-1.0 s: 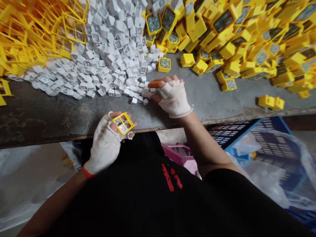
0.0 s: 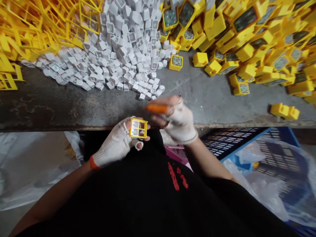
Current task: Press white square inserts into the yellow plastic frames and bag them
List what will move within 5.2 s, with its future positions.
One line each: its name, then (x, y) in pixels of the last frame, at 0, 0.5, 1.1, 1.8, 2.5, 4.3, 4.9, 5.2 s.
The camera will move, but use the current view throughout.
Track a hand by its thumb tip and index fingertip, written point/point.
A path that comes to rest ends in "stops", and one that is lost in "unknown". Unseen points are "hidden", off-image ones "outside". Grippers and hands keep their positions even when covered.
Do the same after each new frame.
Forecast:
yellow four-slot frame: (139, 129) (129, 125) (138, 131) (135, 131) (137, 131) (139, 133) (132, 126) (130, 123)
white square insert: (135, 132) (126, 129) (135, 135) (134, 135) hidden (135, 135) (129, 131) (127, 128)
white square insert: (135, 124) (125, 122) (136, 127) (133, 127) hidden (136, 128) (128, 123) (126, 119)
white square insert: hidden (142, 110) (144, 127) (141, 132) (139, 134) (142, 138) (136, 131) (134, 127)
white square insert: hidden hidden hidden hidden hidden (143, 130) (136, 123) (133, 119)
left hand: (137, 121)/(140, 121) (123, 114)/(128, 118) (137, 120)/(141, 124) (135, 124)/(133, 121) (137, 129)/(134, 122) (136, 122)/(140, 126) (132, 121)/(130, 118) (131, 118)/(128, 116)
right hand: (148, 118)/(140, 111) (139, 115)/(138, 106) (145, 134)/(142, 128) (145, 136)/(138, 132) (149, 134)/(142, 136) (141, 118)/(139, 118) (138, 131)/(137, 123) (171, 68)/(173, 55)

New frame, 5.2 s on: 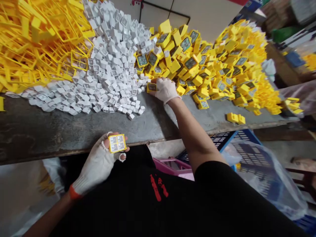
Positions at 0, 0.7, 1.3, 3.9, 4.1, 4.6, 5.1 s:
yellow four-slot frame: (117, 143) (118, 149) (117, 151) hidden (6, 233) hidden hidden
yellow plastic housing: (152, 88) (161, 98) (155, 101) outside (10, 225) hidden hidden
white square insert: (114, 147) (115, 154) (114, 155) hidden hidden hidden hidden
white square insert: (113, 140) (114, 146) (114, 148) hidden hidden hidden hidden
white square insert: (121, 146) (122, 153) (121, 154) hidden hidden hidden hidden
white square insert: (120, 139) (121, 145) (121, 147) hidden hidden hidden hidden
left hand: (118, 138)/(115, 136) (117, 143)/(114, 142) (113, 143)/(115, 144) unknown
right hand: (151, 93)/(151, 84) (165, 95)/(162, 92) (157, 105)/(152, 96) unknown

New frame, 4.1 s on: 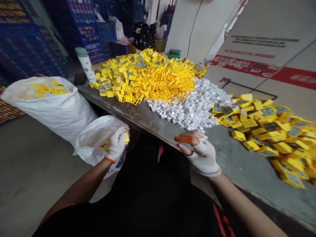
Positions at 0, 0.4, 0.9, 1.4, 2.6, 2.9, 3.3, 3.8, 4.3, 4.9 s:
yellow four-slot frame: hidden hidden (161, 118) hidden (193, 135) (189, 136) (188, 136) (188, 139) (184, 139) (188, 145)
white square insert: hidden hidden hidden hidden (189, 140) (187, 137) (186, 137) (186, 140) (182, 139) (185, 145)
white square insert: hidden hidden hidden hidden hidden hidden (200, 136) (194, 144) (186, 143) (189, 148)
left hand: (131, 132)/(132, 128) (126, 102)/(126, 95) (159, 117)/(163, 111) unknown
right hand: (175, 143)/(173, 140) (178, 143)/(182, 152) (172, 132)/(172, 130) (197, 140)/(192, 139) (191, 143)/(186, 142) (202, 139)/(198, 137) (199, 136)/(199, 136) (197, 143)/(190, 146) (198, 135)/(199, 137) (193, 141)/(186, 143)

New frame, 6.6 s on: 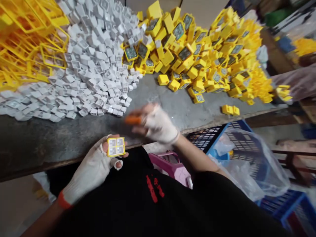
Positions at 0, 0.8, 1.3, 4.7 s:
yellow plastic housing: (163, 80) (163, 80) (114, 148) hidden
white square insert: (119, 150) (116, 156) (116, 154) hidden
white square insert: (119, 142) (116, 148) hidden hidden
left hand: (116, 142)/(116, 139) (108, 143)/(111, 144) (104, 144)/(109, 136) (46, 176)/(53, 163)

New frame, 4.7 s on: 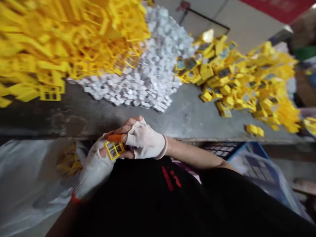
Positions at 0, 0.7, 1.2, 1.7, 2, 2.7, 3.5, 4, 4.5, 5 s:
yellow four-slot frame: (115, 149) (155, 131) (156, 130) (159, 132) (156, 129) (156, 132) (162, 135) (164, 139) (155, 135) (152, 134)
white square insert: hidden hidden (167, 104) (156, 129) (153, 126) (152, 129) (159, 132) (161, 136) (152, 132) (148, 130)
white square insert: hidden hidden hidden (179, 100) (172, 102) (163, 134) (168, 138) (172, 142) (162, 138) (158, 137)
white square insert: hidden hidden hidden hidden hidden hidden (164, 132) (166, 136) (157, 131) (154, 130)
white square insert: hidden hidden hidden hidden hidden hidden (171, 115) (171, 115) (163, 116) (166, 121)
left hand: (117, 139)/(118, 132) (154, 122)/(155, 123) (152, 122)/(156, 123) (155, 125)/(158, 126) (153, 122)/(155, 123) (151, 127)/(154, 126) (160, 130)/(157, 128) (162, 132)/(162, 132) (152, 129)/(150, 128) (146, 127)/(148, 127)
right hand: (118, 155)/(112, 142) (171, 107)/(166, 106) (168, 108)/(166, 106) (171, 115)/(165, 111) (169, 103)/(169, 101) (173, 123)/(167, 117) (162, 135)/(160, 128) (171, 140)/(163, 138) (159, 114)/(158, 114) (164, 121)/(162, 118)

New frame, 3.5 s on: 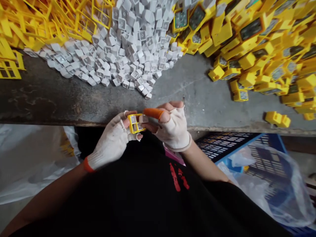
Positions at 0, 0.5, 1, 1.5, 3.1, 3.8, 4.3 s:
yellow four-slot frame: (137, 123) (138, 128) (129, 122) (127, 121) hidden (133, 124) (127, 127)
yellow plastic housing: (216, 73) (216, 73) (216, 73) (216, 73) (210, 75) (144, 122) (135, 125)
white square insert: (133, 119) (134, 123) (125, 119) (123, 117) hidden (130, 120) hidden
white square insert: (140, 126) (142, 132) (132, 126) (131, 125) hidden hidden hidden
white square insert: (144, 118) (141, 123) (131, 117) (130, 116) hidden hidden hidden
white square insert: (148, 96) (148, 96) (148, 99) (151, 105) hidden (129, 131) hidden
left hand: (133, 116)/(132, 114) (134, 119)/(137, 119) (123, 115)/(124, 114) (120, 113)/(122, 113) unknown
right hand: (141, 123)/(140, 114) (145, 129)/(140, 125) (146, 98)/(146, 97) (151, 105)/(150, 102) (216, 79)/(204, 68) (146, 134)/(138, 106) (135, 140)/(123, 116)

